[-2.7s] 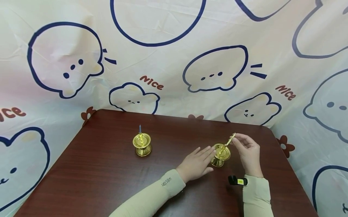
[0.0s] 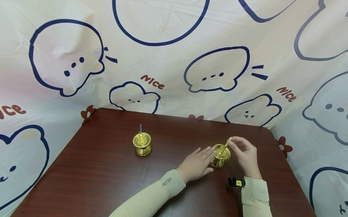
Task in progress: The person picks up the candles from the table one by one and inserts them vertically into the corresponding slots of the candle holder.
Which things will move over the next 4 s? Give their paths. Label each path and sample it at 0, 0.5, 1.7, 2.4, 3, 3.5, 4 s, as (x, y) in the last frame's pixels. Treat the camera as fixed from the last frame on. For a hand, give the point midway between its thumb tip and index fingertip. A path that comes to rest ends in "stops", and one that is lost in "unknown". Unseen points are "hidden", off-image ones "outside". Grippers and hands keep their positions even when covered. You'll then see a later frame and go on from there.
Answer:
right hand: (226, 140) (226, 140) (233, 140) (235, 140) (238, 138) (241, 133) (243, 130)

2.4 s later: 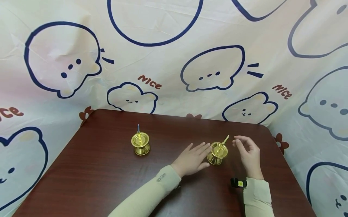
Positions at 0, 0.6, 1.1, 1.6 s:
left hand: (208, 155) (198, 144) (181, 131) (155, 117)
right hand: (232, 138) (234, 136) (238, 131) (240, 128)

